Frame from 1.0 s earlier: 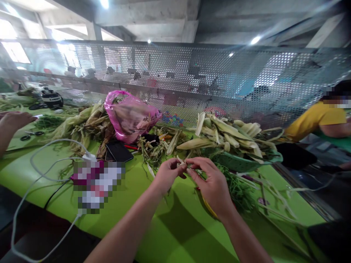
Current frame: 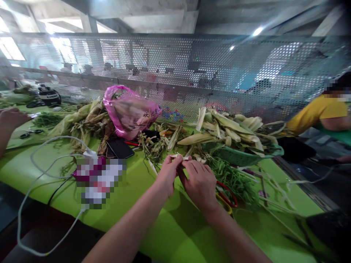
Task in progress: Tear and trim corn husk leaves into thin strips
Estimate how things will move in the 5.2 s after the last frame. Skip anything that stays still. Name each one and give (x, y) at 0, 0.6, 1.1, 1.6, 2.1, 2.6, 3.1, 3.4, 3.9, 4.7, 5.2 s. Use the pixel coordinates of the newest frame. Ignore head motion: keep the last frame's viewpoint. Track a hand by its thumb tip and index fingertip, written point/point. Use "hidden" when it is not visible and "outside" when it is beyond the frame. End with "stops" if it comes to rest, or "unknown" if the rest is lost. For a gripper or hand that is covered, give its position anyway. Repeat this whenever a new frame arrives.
short thin corn husk strip: (180, 157) (184, 157) (181, 158) (187, 160) (188, 164) (190, 164) (196, 174) (188, 160) (189, 162) (194, 164) (190, 165)
left hand: (183, 155)/(180, 158) (189, 158)/(188, 159) (183, 153)/(184, 156) (189, 158)/(188, 163) (196, 167)/(194, 172) (193, 171)/(196, 175) (200, 180)/(199, 185) (193, 162)/(189, 167) (188, 156)/(185, 165) (198, 168)/(200, 171) (193, 173)/(192, 178)
right hand: (181, 167)/(182, 166) (186, 165)/(186, 166) (187, 166)/(188, 166) (194, 161)/(196, 165) (195, 160)/(195, 163) (195, 161)/(192, 158) (193, 162)/(194, 164) (195, 160)/(196, 162) (198, 161)/(201, 168) (199, 159)/(200, 163) (193, 165)/(193, 166)

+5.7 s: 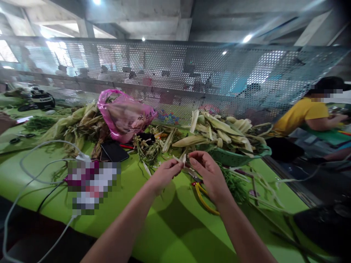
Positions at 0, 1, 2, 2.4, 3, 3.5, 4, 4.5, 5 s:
left hand: (185, 164)/(185, 171) (182, 160)/(178, 168) (177, 157)/(176, 160) (178, 159)/(177, 161) (175, 157)/(175, 161) (181, 162)/(180, 164) (182, 164)/(181, 164) (186, 163)/(183, 168) (188, 171)/(187, 173)
right hand: (189, 160)/(188, 158) (186, 161)/(187, 164) (187, 162)/(191, 164) (178, 167)/(182, 168) (183, 166)/(183, 168) (185, 165)/(186, 168) (186, 162)/(188, 163) (189, 161)/(191, 163) (186, 163)/(187, 163)

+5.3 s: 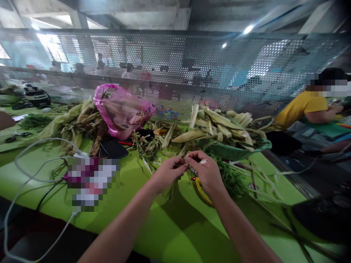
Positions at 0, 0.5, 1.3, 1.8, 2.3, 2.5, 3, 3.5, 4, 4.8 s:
short thin corn husk strip: (186, 163) (180, 155) (185, 159) (185, 157) (183, 154) (182, 155) (181, 155) stops
left hand: (190, 166)/(188, 169) (182, 157)/(179, 159) (185, 167)/(181, 165) (185, 159)/(184, 162) (183, 155)/(181, 157) (183, 155)/(182, 157) (181, 153)/(180, 157) (182, 154)/(179, 158) stops
right hand: (187, 157)/(189, 157) (181, 161)/(183, 163) (186, 157)/(188, 161) (187, 156)/(186, 158) (185, 158)/(185, 159) (184, 159)/(183, 159) (183, 158)/(184, 161) (187, 158)/(189, 163) (188, 156)/(188, 161) (185, 162)/(182, 160)

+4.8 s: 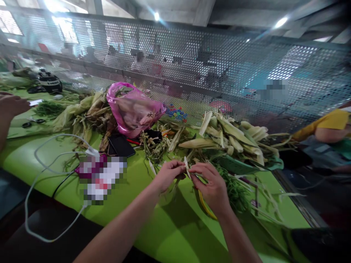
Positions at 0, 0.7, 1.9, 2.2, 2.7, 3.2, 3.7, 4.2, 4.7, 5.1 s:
short thin corn husk strip: (187, 167) (193, 172) (196, 171) (195, 170) (194, 172) (192, 173) (192, 163) (185, 166) (183, 162) (178, 158)
left hand: (189, 168)/(187, 168) (191, 174)/(193, 173) (196, 177)/(193, 177) (192, 168)/(193, 178) (196, 179)/(193, 176) (193, 176)/(193, 177) (186, 163)/(181, 164) (185, 165)/(181, 167) (181, 159)/(178, 163) (176, 155)/(173, 158)
right hand: (192, 174)/(190, 172) (195, 171)/(197, 171) (205, 167)/(205, 168) (205, 167)/(207, 167) (202, 168)/(203, 169) (195, 171)/(196, 171) (187, 172)/(189, 168) (184, 175)/(184, 174) (183, 172)/(183, 174) (183, 169)/(182, 174)

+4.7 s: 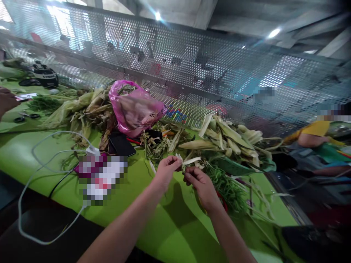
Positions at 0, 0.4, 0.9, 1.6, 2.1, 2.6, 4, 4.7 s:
short thin corn husk strip: (185, 163) (179, 158) (176, 161) (185, 170) (191, 177) (194, 209) (192, 202) (192, 202)
wide corn husk leaf: (175, 140) (175, 140) (175, 140) (175, 140) (175, 140) (175, 140) (178, 138) (183, 150)
left hand: (184, 160)/(181, 164) (179, 155)/(176, 159) (177, 158)/(173, 161) (188, 166)/(183, 167) (195, 174)/(195, 178) (199, 197)/(201, 190) unknown
right hand: (185, 173)/(185, 174) (186, 170)/(184, 175) (174, 179)/(172, 188) (213, 225)/(209, 222) (219, 228)/(216, 224) (219, 202)/(219, 198) (181, 149)/(182, 141) (195, 167)/(197, 161)

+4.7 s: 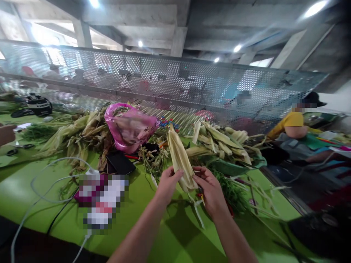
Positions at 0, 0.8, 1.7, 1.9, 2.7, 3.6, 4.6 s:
wide corn husk leaf: (180, 159) (180, 160) (175, 168) (177, 173) (178, 166) stops
long pale corn husk strip: hidden hidden (197, 151) (182, 164) (202, 160) (200, 164) (198, 159)
left hand: (184, 170)/(185, 169) (177, 173)/(179, 172) (178, 187)/(174, 186) (171, 191)/(172, 187) (188, 177)/(190, 177) (190, 180)/(188, 182) (193, 181)/(186, 181)
right hand: (193, 175)/(194, 168) (192, 177)/(193, 179) (197, 173)/(197, 173) (190, 178)/(188, 168) (200, 173)/(190, 173) (197, 174)/(195, 175) (191, 177)/(193, 179)

